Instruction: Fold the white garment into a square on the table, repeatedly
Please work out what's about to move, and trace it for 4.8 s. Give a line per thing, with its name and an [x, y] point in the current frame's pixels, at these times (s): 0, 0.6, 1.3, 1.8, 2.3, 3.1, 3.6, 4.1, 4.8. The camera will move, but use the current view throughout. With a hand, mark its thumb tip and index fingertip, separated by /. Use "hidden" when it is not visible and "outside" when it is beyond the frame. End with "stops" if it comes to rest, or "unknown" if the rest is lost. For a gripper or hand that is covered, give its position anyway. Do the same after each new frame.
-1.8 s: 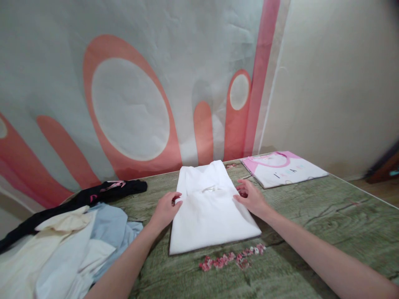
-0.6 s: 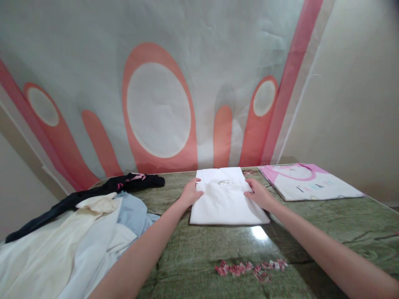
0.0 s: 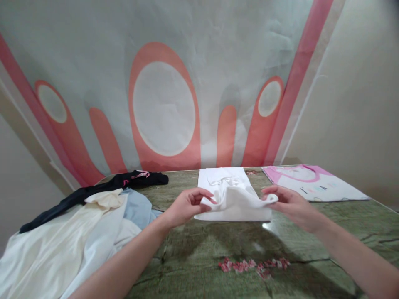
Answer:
white garment: [231, 195] [238, 236] [235, 230] [236, 228] [236, 228] [237, 230] [238, 230] [235, 232] [234, 234]
left hand: [211, 209]/[211, 198] [229, 248]/[234, 244] [257, 262]/[255, 238] [251, 257]/[256, 242] [244, 260]/[252, 255] [254, 243]/[251, 220] [249, 237]/[250, 218] [197, 194]/[204, 190] [208, 203]/[209, 194]
right hand: [267, 203]/[262, 193] [282, 253]/[273, 251] [276, 213]/[265, 208] [268, 203]/[256, 200] [267, 205]/[258, 199] [254, 226]/[250, 205] [251, 227]/[246, 206] [235, 231]/[227, 222] [227, 257]/[220, 235]

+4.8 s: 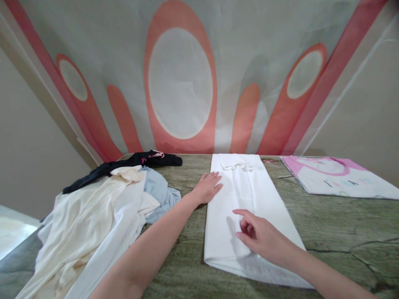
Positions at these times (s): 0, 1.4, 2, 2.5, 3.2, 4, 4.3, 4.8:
left hand: [222, 185]/[222, 178] [226, 194]/[225, 179] [226, 196]/[223, 179] [223, 190]/[222, 177] [230, 198]/[229, 183] [230, 200]/[228, 184] [238, 206]/[239, 190] [247, 216]/[245, 194]
right hand: [241, 235]/[233, 215] [235, 179]/[233, 175] [233, 176]/[232, 177] [229, 178]/[228, 170] [233, 179]/[228, 175] [237, 179]/[231, 173] [258, 196]/[252, 182] [261, 222]/[253, 199]

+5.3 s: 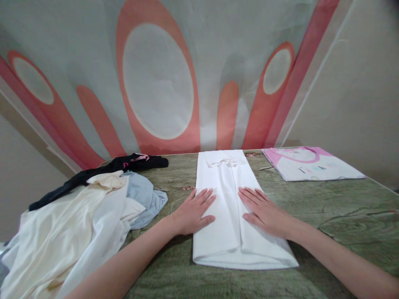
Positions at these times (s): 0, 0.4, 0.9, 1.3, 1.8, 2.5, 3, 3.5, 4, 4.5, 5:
white garment: [233, 208] [233, 209] [233, 207] [232, 208] [232, 207] [228, 174] [225, 174] [226, 175] [225, 176] [222, 175] [218, 172]
left hand: [215, 219]/[216, 198] [218, 225]/[228, 215] [227, 241]/[237, 233] [205, 239]/[213, 226] [198, 251]/[206, 247] [204, 165]/[206, 163] [203, 175]/[199, 161] [197, 174]/[192, 158] [224, 202]/[219, 183] [217, 195]/[211, 181] [208, 183]/[203, 175]
right hand: [246, 216]/[238, 195] [250, 207]/[241, 204] [253, 200]/[246, 198] [269, 208]/[259, 205] [286, 266]/[265, 255] [248, 164]/[243, 164] [245, 168]/[244, 162] [246, 168]/[249, 160] [242, 175]/[243, 168] [258, 168]/[251, 164] [251, 172]/[240, 174]

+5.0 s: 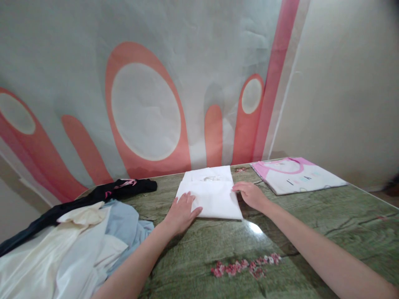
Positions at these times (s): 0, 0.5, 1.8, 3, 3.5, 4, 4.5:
white garment: [209, 193] [210, 193] [206, 194] [216, 197] [214, 219] [220, 218] [219, 217]
left hand: [200, 208]/[195, 198] [191, 203]/[190, 193] [178, 204]/[175, 197] unknown
right hand: [243, 190]/[232, 193] [232, 196]/[227, 185] [234, 219]/[222, 216] [247, 215]/[236, 217] [257, 259]/[245, 255] [247, 199]/[245, 200] [251, 195]/[239, 193]

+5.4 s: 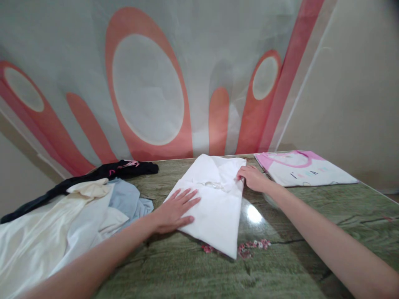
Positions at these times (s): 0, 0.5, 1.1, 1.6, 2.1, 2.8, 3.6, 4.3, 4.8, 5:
white garment: [212, 199] [222, 192] [222, 193] [220, 194] [222, 188] stops
left hand: [195, 220]/[201, 200] [187, 186]/[189, 168] [188, 233]/[190, 205] [189, 233]/[191, 222] [191, 224]/[195, 200] [184, 212]/[186, 208] [175, 221]/[180, 207] [177, 237]/[180, 227] [184, 238]/[184, 216] [186, 238]/[181, 217]
right hand: [248, 179]/[240, 182] [260, 205]/[250, 206] [226, 227]/[223, 217] [227, 225]/[213, 219] [220, 212]/[212, 209] [218, 209]/[210, 204] [221, 210]/[209, 208] [195, 219]/[189, 214] [192, 212]/[185, 212] [192, 211]/[186, 211]

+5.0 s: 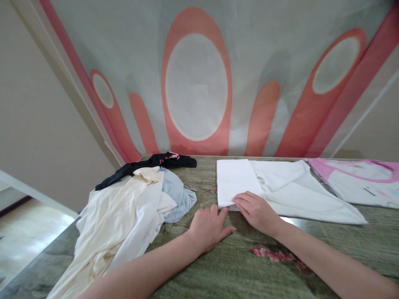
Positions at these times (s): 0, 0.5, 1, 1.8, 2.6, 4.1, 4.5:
white garment: [276, 188] [275, 188] [275, 187] [274, 185] [257, 189] [260, 195] [262, 198]
left hand: [235, 231]/[226, 210] [231, 233]/[219, 214] [226, 223]/[231, 206] [225, 222]/[230, 205] [241, 246]/[246, 228] [222, 216]/[225, 202] [227, 228]/[229, 211]
right hand: [240, 206]/[232, 204] [239, 212]/[233, 207] [239, 214]/[229, 204] [250, 212]/[247, 192] [268, 190]/[267, 180] [272, 206]/[264, 186] [258, 206]/[257, 190]

